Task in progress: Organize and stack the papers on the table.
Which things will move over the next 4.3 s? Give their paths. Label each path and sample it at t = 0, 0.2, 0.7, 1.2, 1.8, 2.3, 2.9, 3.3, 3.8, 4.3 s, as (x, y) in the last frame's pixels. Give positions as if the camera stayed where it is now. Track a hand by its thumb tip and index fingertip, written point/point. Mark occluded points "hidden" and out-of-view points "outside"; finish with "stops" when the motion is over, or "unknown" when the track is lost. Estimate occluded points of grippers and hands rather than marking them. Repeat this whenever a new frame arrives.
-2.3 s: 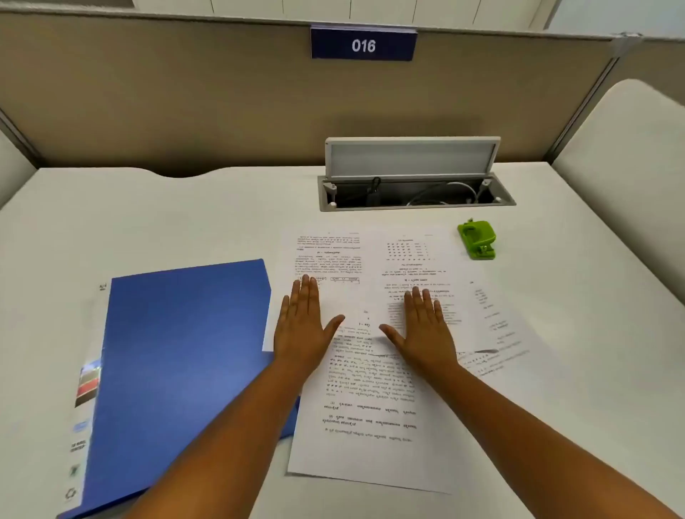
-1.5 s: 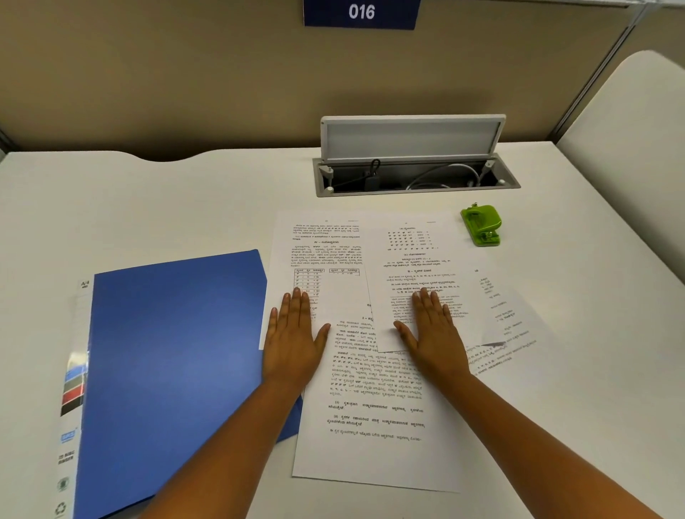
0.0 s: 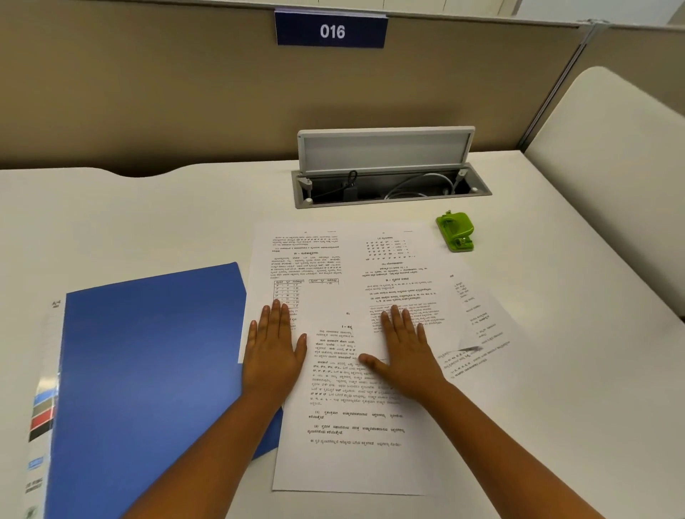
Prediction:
printed sheet with bold headings: (351, 398) (351, 398) (351, 398) (291, 393) (287, 457) hidden hidden hidden hidden hidden
printed sheet with letter grid: (402, 289) (407, 287) (409, 307) (369, 369) (361, 369) (368, 274) (364, 292) (395, 297) (425, 336) (426, 330)
printed sheet with tables: (303, 284) (303, 284) (303, 284) (303, 284) (303, 284) (303, 284) (303, 284) (303, 284) (305, 291) (308, 298)
left hand: (303, 335)/(279, 302) (303, 335)/(280, 301) (308, 372)/(284, 345) (315, 377)/(279, 370) (303, 368)/(300, 353) (292, 323)/(297, 303) (304, 325)/(297, 303) (291, 334)/(263, 307) (337, 356)/(308, 308) (329, 349)/(310, 318)
right hand: (362, 357)/(386, 307) (369, 349)/(387, 306) (389, 339)/(391, 305) (323, 458)/(340, 410) (378, 410)/(377, 364) (440, 305)/(440, 284) (414, 335)/(416, 309) (468, 328)/(456, 308) (494, 361)/(487, 339) (493, 362)/(489, 342)

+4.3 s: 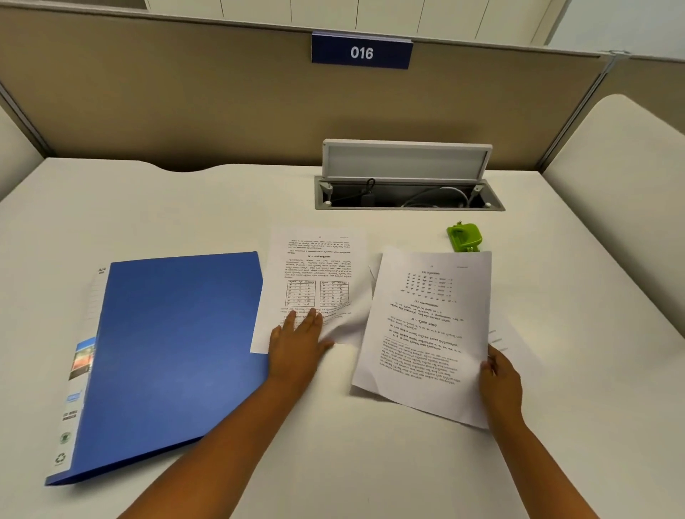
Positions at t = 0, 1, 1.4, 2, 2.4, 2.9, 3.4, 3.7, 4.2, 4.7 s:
printed sheet with tables: (317, 285) (360, 338) (343, 322) (348, 281) (343, 285) (340, 338) (337, 356) (336, 356) (288, 445) hidden
printed sheet with text lines: (505, 340) (505, 340) (505, 340) (505, 340) (505, 340) (505, 340) (452, 325) (449, 320) (327, 346) (324, 347)
left hand: (332, 335)/(318, 307) (388, 418)/(358, 381) (302, 325)/(278, 306) (289, 294)/(290, 277) (282, 296)/(291, 289) (281, 325)/(291, 330) (277, 349)/(286, 353) (279, 347)/(287, 352) (282, 350)/(287, 355) (279, 338)/(288, 346)
right hand: (488, 365)/(486, 347) (419, 343)/(422, 336) (403, 337)/(405, 322) (401, 310)/(416, 282) (409, 302)/(411, 288) (407, 324)/(409, 308) (433, 408)/(455, 349) (450, 364)/(453, 336) (320, 403)/(325, 417) (287, 421)/(309, 390)

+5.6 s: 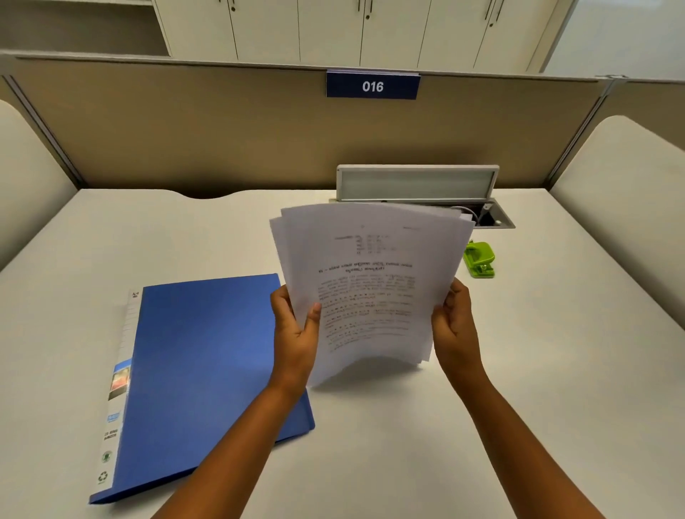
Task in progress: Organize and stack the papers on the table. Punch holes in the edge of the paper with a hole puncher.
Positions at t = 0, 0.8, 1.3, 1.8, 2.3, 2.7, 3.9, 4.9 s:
printed sheet with text lines: (367, 291) (396, 269) (399, 268) (385, 266) (368, 293) (369, 302) (426, 271) (379, 265)
left hand: (318, 299)/(302, 283) (317, 298)/(320, 295) (317, 308)/(318, 296) (309, 320)/(315, 315) (305, 330)/(315, 325) (316, 342)/(324, 336) (297, 292)/(301, 304) (322, 311)/(324, 306)
right hand: (430, 302)/(433, 276) (446, 299)/(436, 291) (444, 305)/(433, 293) (428, 320)/(419, 308) (430, 336)/(422, 322) (424, 352)/(417, 348) (470, 311)/(460, 299) (448, 264)/(451, 274)

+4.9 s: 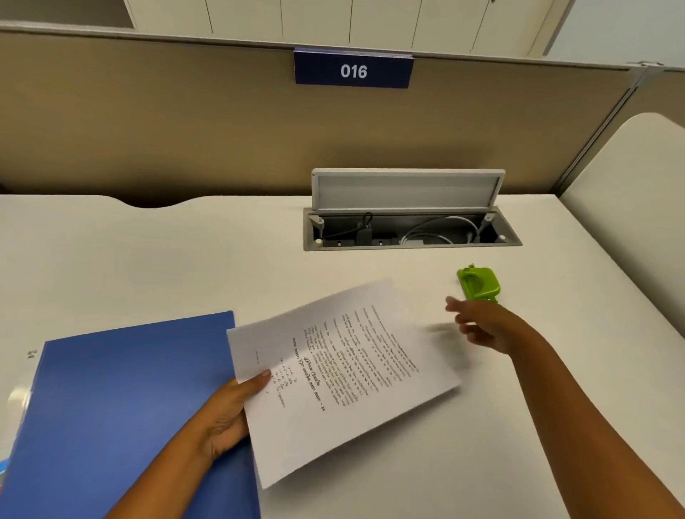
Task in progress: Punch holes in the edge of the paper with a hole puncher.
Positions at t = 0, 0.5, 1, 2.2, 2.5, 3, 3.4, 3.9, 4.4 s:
printed sheet with text lines: (342, 369) (328, 354) (314, 344) (338, 371) (336, 371) (339, 372) (335, 372) (333, 347) (334, 369)
green hole punch: (479, 285) (479, 291) (446, 368) (405, 387) (403, 383) (405, 380) stops
left hand: (282, 374)/(286, 363) (272, 377)/(274, 365) (264, 378)/(261, 365) (285, 401)/(282, 388) (286, 402)/(282, 391) (286, 402)/(281, 391) (276, 394)/(276, 379) (242, 342)/(240, 333) (294, 440)/(297, 421)
right hand: (445, 302)/(448, 314) (486, 277)/(494, 286) (450, 353)/(441, 359) (409, 369)/(411, 372) (411, 370)/(420, 373) (411, 369)/(422, 392) (409, 371)/(420, 392) (408, 371)/(413, 383) (413, 371)/(415, 386)

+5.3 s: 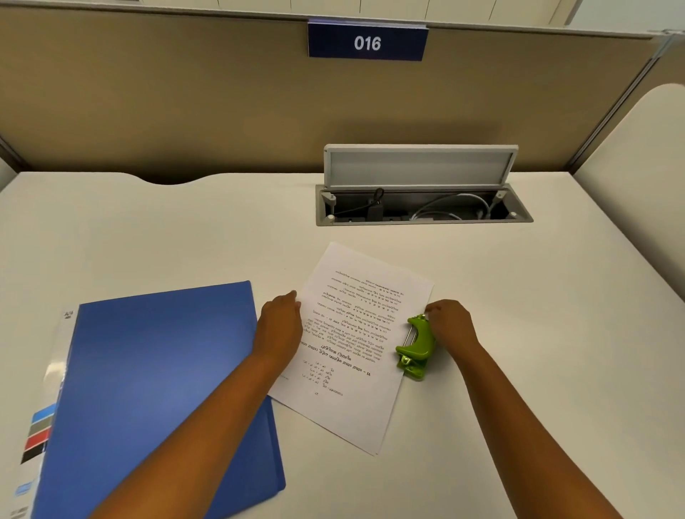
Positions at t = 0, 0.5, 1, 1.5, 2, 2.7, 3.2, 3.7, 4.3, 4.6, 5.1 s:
left hand: (295, 302)/(289, 290) (292, 304)/(287, 288) (337, 455)/(344, 367) (350, 417)/(348, 353) (285, 320)/(279, 308) (301, 309)/(301, 326) (304, 314)/(293, 313) (303, 315)/(297, 329) stops
right hand: (438, 312)/(429, 315) (438, 307)/(434, 303) (427, 279)/(419, 267) (432, 283)/(423, 268) (426, 289)/(425, 278) (426, 288)/(428, 281) (422, 289)/(432, 280) (418, 289)/(432, 280) (426, 287)/(429, 288) (425, 288)/(427, 291) (424, 273)/(445, 276)

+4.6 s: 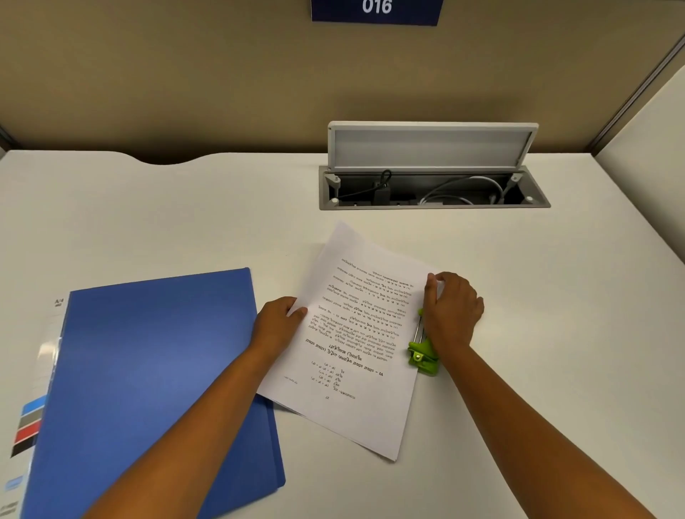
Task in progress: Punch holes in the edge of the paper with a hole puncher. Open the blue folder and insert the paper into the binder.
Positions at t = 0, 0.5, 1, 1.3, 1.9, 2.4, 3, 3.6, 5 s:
printed sheet with text lines: (353, 335) (353, 337) (352, 336) (351, 335) (348, 334) (350, 335) (356, 339) (389, 365) (415, 315)
green hole punch: (424, 349) (428, 339) (429, 338) (429, 339) (484, 318) (492, 246) stops
blue folder: (151, 388) (151, 388) (151, 388) (151, 388) (151, 388) (151, 388) (151, 388) (151, 388) (213, 394)
left hand: (304, 305)/(300, 316) (302, 306)/(298, 321) (302, 305)/(304, 310) (301, 305)/(302, 308) (299, 306)/(302, 306) (300, 305)/(305, 305) (315, 297)/(321, 301) (353, 297)/(353, 287) (269, 456)/(281, 395)
right hand: (434, 278)/(436, 280) (435, 262)/(456, 264) (431, 333)/(441, 337) (418, 337)/(428, 352) (494, 311)/(493, 308) (503, 241)/(496, 240) (493, 236)/(497, 226) (485, 338)/(465, 323) (454, 389)/(465, 369)

